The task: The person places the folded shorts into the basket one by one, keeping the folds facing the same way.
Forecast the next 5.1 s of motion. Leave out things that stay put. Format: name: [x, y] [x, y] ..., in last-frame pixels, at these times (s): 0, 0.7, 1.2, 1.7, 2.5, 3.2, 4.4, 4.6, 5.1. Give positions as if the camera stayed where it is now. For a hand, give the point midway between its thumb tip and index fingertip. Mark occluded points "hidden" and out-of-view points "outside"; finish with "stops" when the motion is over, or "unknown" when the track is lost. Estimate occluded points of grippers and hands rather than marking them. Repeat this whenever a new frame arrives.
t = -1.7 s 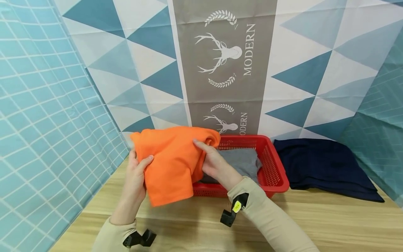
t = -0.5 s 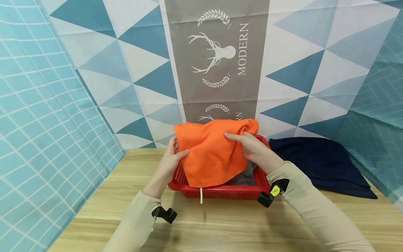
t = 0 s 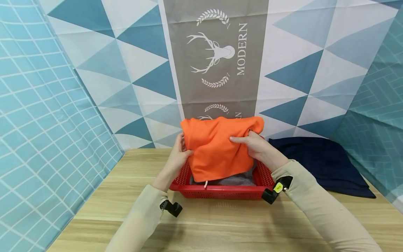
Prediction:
folded orange shorts: [220, 147] [222, 161] [221, 163] [222, 164] stops
left hand: [187, 142] [192, 157] [190, 160] [189, 162] [202, 167] [205, 176] [220, 163] [225, 163] [248, 167]
right hand: [227, 135] [229, 149] [234, 153] [243, 161] [234, 164] [234, 176] [248, 171] [254, 170] [275, 168]

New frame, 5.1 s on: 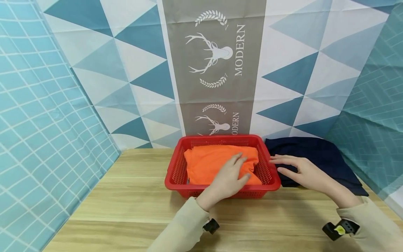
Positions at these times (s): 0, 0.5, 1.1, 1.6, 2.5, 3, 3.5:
left hand: [246, 166] [267, 171] [298, 190] [316, 204] [303, 184] [291, 176] [291, 177]
right hand: [272, 166] [290, 165] [311, 166] [323, 168] [332, 165] [330, 169] [340, 168]

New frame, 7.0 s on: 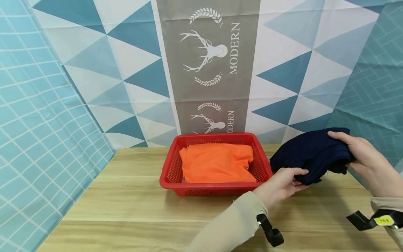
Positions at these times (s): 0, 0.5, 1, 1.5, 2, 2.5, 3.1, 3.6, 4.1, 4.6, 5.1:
folded navy blue shorts: [312, 154] [311, 144] [299, 134] [274, 133] [253, 131] [236, 133] [224, 132] [216, 131] [218, 149] [218, 158] [217, 160]
left hand: [305, 170] [297, 157] [280, 149] [256, 138] [236, 135] [216, 131] [199, 128] [193, 127] [196, 141] [191, 154] unknown

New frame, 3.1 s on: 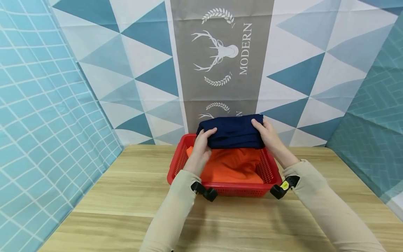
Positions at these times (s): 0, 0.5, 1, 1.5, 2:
folded navy blue shorts: [232, 132] [224, 131] [226, 150] [225, 159] [224, 160]
left hand: [207, 127] [202, 126] [203, 141] [199, 153] unknown
right hand: [249, 121] [240, 122] [240, 138] [240, 152] unknown

